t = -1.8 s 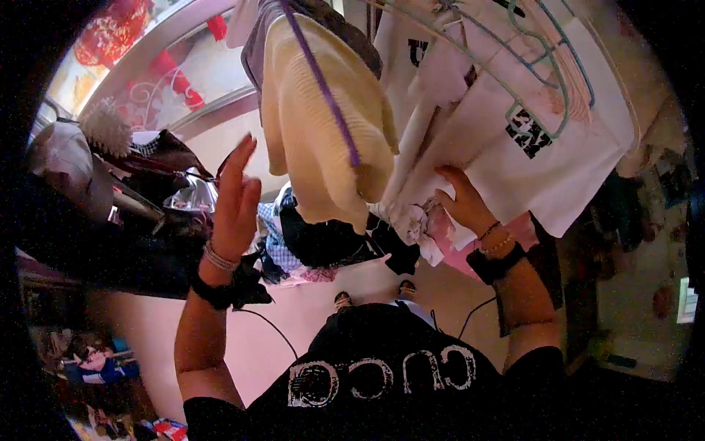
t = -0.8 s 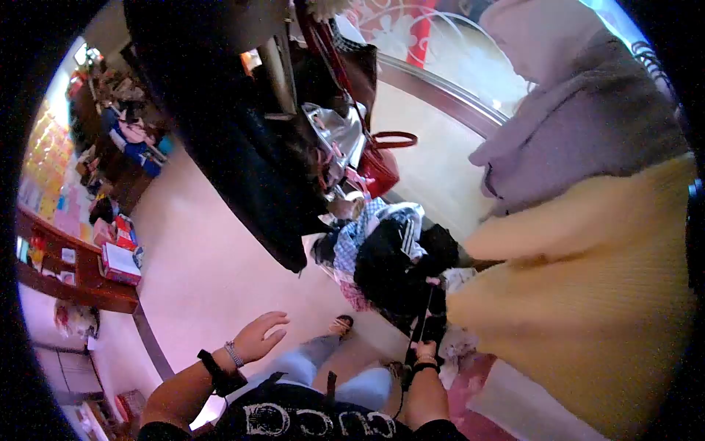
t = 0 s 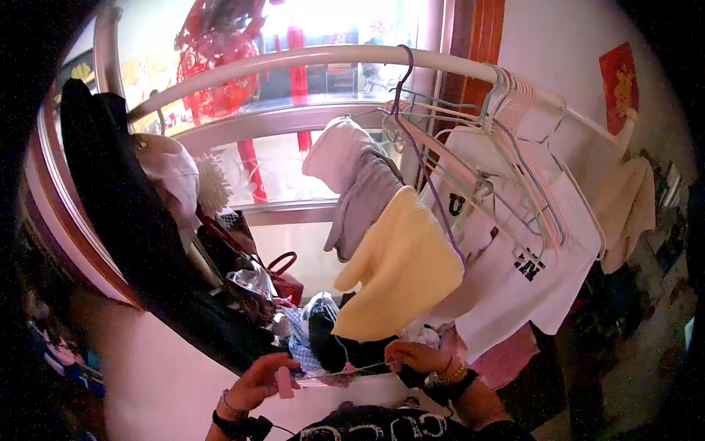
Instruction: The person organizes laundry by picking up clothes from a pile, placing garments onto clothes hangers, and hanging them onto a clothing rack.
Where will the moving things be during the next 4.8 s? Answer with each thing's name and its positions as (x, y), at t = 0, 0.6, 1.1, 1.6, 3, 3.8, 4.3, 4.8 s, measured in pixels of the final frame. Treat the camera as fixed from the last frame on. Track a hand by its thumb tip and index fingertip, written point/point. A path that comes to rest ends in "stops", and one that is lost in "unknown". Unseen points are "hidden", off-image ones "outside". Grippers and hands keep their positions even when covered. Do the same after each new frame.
wire hanger with pink clips: (339, 370) (205, 339) (328, 114) (375, 150) (460, 162) stops
white blouse with black ties: (474, 248) (474, 248) (474, 248) (474, 248) (470, 239) (466, 235) (450, 284) (429, 321)
left hand: (284, 388)/(293, 363) (195, 399)/(200, 391) (329, 170)/(336, 162) (325, 177)/(315, 143) (512, 282)/(518, 249) (473, 291)/(475, 287) (444, 343)/(438, 327) (400, 377)/(401, 367)
right hand: (394, 354)/(389, 358) (354, 357)/(346, 351) (418, 363)/(411, 359) (482, 331)/(472, 323) (554, 243)/(554, 226) (556, 240)/(556, 214) (542, 252)/(549, 207) (537, 235)/(543, 198)

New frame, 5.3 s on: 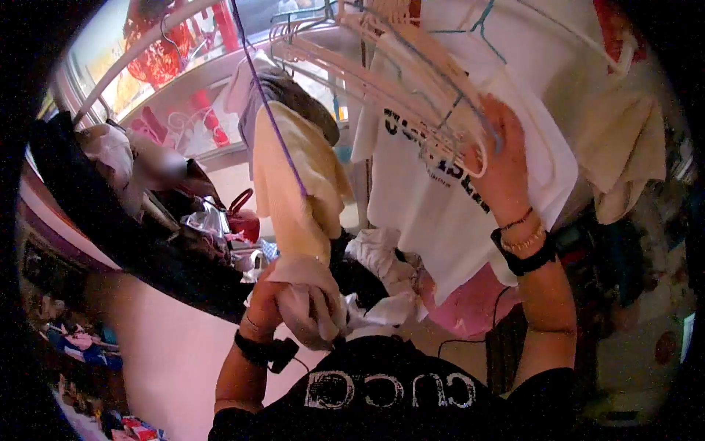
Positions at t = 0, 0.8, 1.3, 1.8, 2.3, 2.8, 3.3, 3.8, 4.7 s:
white blouse with black ties: (311, 303) (273, 292) (426, 372) (484, 387) (463, 395) (384, 374) (307, 381) (292, 367) (311, 364)
pale green hanger: (382, 80) (382, 80) (382, 80) (382, 80) (382, 80) (382, 80) (382, 80) (380, 54) (487, 311)
left hand: (285, 275)/(301, 259) (194, 252)/(227, 237) (372, 304)/(378, 277) (457, 379)/(455, 356) (393, 324)/(394, 313) (346, 322)/(355, 317) (317, 354)/(329, 346) (286, 336)/(302, 334) (304, 328)/(321, 320)
right hand: (477, 152)/(485, 105) (350, 335)/(347, 317) (475, 405)/(466, 359) (495, 419)/(508, 398) (579, 354)/(578, 344) (508, 343)/(506, 330) (412, 179)/(416, 154) (394, 86)/(395, 67) (533, 355)/(543, 332)

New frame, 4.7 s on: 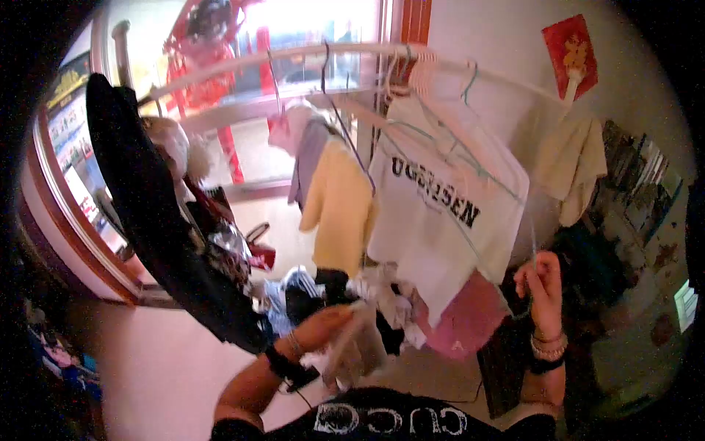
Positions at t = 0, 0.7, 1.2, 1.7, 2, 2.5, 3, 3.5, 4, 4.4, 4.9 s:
white blouse with black ties: (355, 347) (387, 338) (404, 364) (449, 354) (436, 343) (460, 359) (415, 317) (371, 323) (418, 323) (453, 309) (458, 310)
pale green hanger: (490, 248) (470, 372) (461, 358) (541, 366) (544, 370) (537, 361) (495, 332) (469, 348) (442, 296) (500, 299) (519, 282)
left hand: (347, 314)/(359, 311) (415, 312)/(417, 311) (458, 347)/(459, 341) (404, 333)/(403, 311) (415, 305)/(409, 308) (486, 350)/(494, 336) (456, 301)/(466, 292) (430, 308)/(437, 292) (391, 281)/(390, 267) (418, 280)/(417, 267) (455, 276)/(452, 263)
right hand: (527, 267)/(527, 254) (481, 374)/(481, 359) (453, 363)/(461, 341) (525, 364)/(531, 351) (540, 358)/(546, 351) (521, 358)/(528, 347) (507, 379)/(494, 355) (436, 362)/(433, 338) (518, 327)/(522, 316) (556, 325)/(560, 311) (546, 317)/(553, 301)

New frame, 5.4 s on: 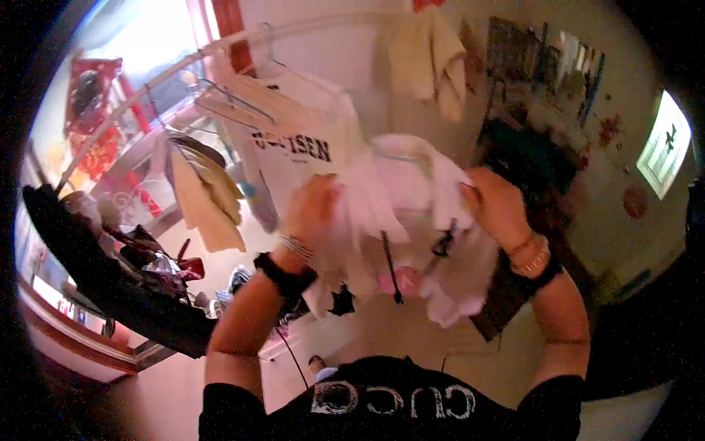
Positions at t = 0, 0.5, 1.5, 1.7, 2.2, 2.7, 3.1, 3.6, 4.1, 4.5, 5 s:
white blouse with black ties: (402, 220) (497, 141) (334, 60) (327, 69) (367, 165) stops
pale green hanger: (397, 157) (491, 55) (288, 41) (276, 52) hidden hidden hidden hidden hidden hidden hidden
left hand: (331, 192)/(330, 177) (307, 246)/(303, 231) (249, 281)/(248, 273) (244, 290)/(244, 283) (264, 313)/(264, 309) (279, 340)/(280, 338) (230, 335)/(232, 334) (214, 338)/(217, 337) (213, 340)/(216, 339) (217, 349)/(219, 349) (181, 318)/(174, 311)
right hand: (466, 187)/(474, 182) (564, 87)/(571, 81) (330, 53)/(344, 53) (316, 69)/(329, 68) (321, 95)/(321, 80) (320, 197)/(311, 189) (330, 247)/(332, 238) (298, 275)/(303, 267) (301, 261)/(305, 251) (299, 269)/(297, 272) (305, 278)/(301, 280)

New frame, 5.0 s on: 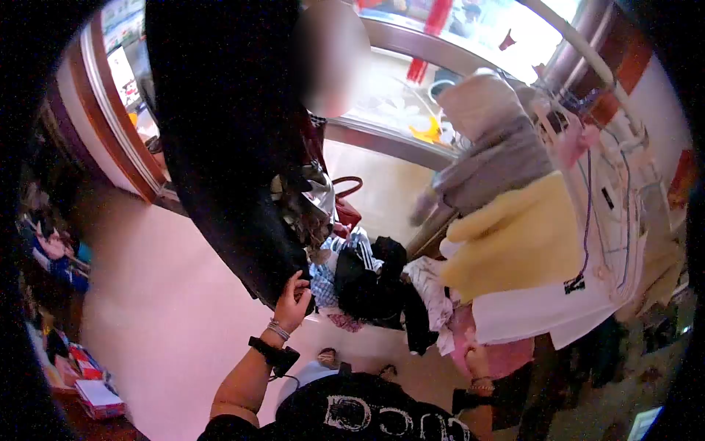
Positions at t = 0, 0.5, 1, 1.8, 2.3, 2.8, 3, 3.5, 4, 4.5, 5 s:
long black garment: (226, 154) (226, 154) (209, 147) (240, 162) (271, 169) (258, 155) (224, 151) (168, 174) (164, 136) (194, 126) (185, 106)
left hand: (309, 293)/(301, 273) (282, 298)/(274, 278) (219, 276)/(184, 268) (264, 293)/(257, 286) (306, 311)/(300, 300) (360, 335)/(362, 320) (325, 332)/(329, 317) (151, 314)/(152, 300) (151, 309)/(151, 300) (168, 309)/(175, 298) (228, 322)/(223, 307)
right hand: (467, 350)/(463, 350) (460, 347)/(457, 352) (453, 349)/(451, 350) (456, 361)/(456, 363) (445, 354)/(444, 353) (323, 315)/(335, 286) (274, 342)/(286, 330) (309, 335)/(300, 316) (334, 333)/(327, 317) (323, 317)/(317, 296) (213, 187)/(254, 115)

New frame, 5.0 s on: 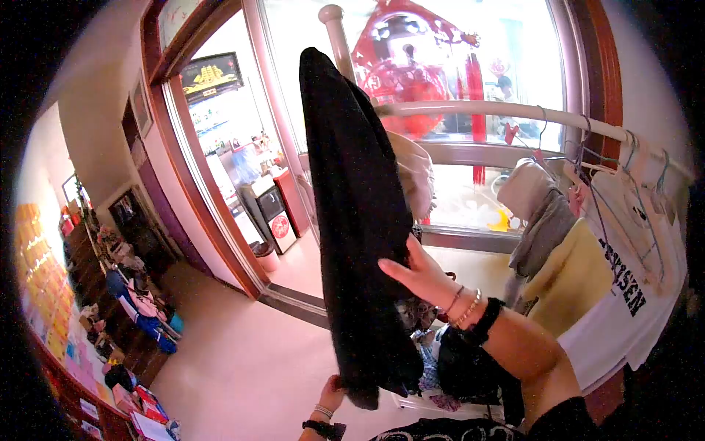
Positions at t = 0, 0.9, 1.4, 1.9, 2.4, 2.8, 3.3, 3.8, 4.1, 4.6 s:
long black garment: (358, 226) (352, 211) (361, 240) (356, 273) (369, 272) (375, 273) (383, 267) (358, 230) (353, 219) (312, 245)
pale pink plastic hanger: hidden (651, 215) (651, 215) (651, 215) (662, 217) (665, 198) hidden hidden (655, 350) (555, 333)
left hand: (345, 387)/(342, 375) (392, 318)/(379, 290) (409, 309)/(397, 279) (347, 319)/(327, 301) (362, 326)/(344, 306) (373, 323)/(355, 303) (375, 251)/(331, 224) (322, 86)/(300, 74) (294, 57)/(287, 59) (221, 115)/(227, 116)
right hand: (384, 266)/(395, 232) (444, 351)/(431, 313) (652, 251)/(654, 235) (655, 249)/(653, 232) (659, 255)/(661, 233) (666, 243)/(666, 230) unknown

